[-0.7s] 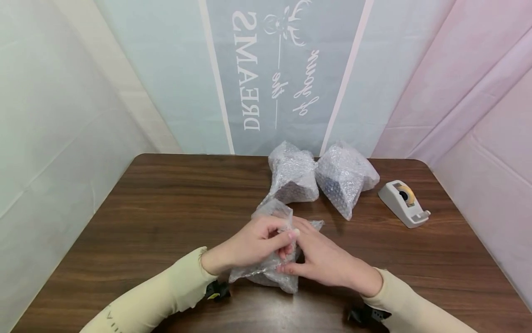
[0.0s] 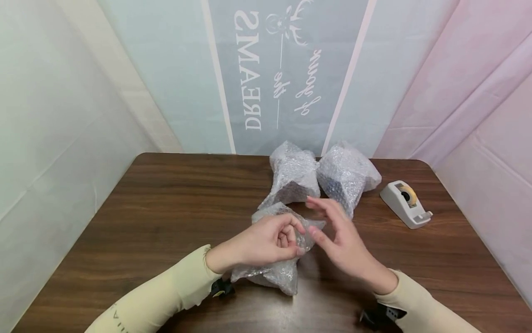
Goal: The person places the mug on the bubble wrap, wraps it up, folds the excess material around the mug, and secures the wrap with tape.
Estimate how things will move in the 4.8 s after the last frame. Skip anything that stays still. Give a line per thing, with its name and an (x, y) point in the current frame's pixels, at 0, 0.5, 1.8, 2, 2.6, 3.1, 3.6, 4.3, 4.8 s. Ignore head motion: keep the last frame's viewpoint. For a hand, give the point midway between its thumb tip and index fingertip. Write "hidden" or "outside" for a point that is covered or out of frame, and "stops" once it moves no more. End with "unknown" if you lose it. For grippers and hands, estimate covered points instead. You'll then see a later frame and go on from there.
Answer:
strip of clear tape: hidden hidden hidden hidden hidden hidden (426, 203) (428, 217) (425, 224)
right hand: (311, 217) (317, 237) (358, 220) (391, 210) (424, 205) (425, 210) (438, 206) (443, 230) (438, 235)

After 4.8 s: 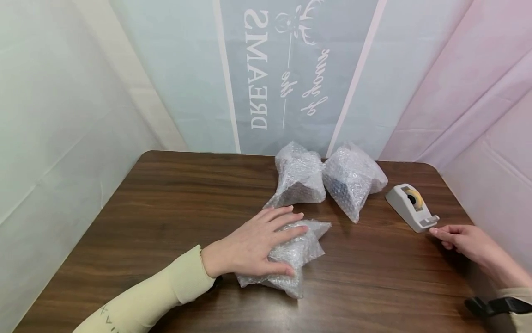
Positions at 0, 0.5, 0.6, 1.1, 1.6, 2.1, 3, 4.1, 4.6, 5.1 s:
strip of clear tape: (431, 228) (428, 234) (425, 235) (376, 247) (320, 247) (307, 250) (311, 263) (305, 266) hidden hidden
right hand: (444, 239) (441, 242) (440, 246) (386, 257) (328, 260) (314, 261) (319, 272) (306, 271) (307, 270) (319, 266)

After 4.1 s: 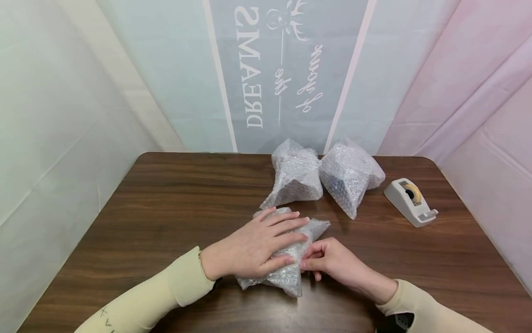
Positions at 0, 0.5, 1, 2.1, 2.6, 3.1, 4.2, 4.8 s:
bubble-wrapped mug: (278, 251) (277, 250) (278, 251) (277, 249) (263, 249) (236, 241) (217, 197) (227, 178)
left hand: (304, 252) (305, 251) (305, 246) (271, 228) (261, 239) (243, 240) (220, 195) (232, 176)
right hand: (303, 270) (305, 268) (317, 264) (316, 254) (301, 262) (264, 281) (324, 243) (338, 233)

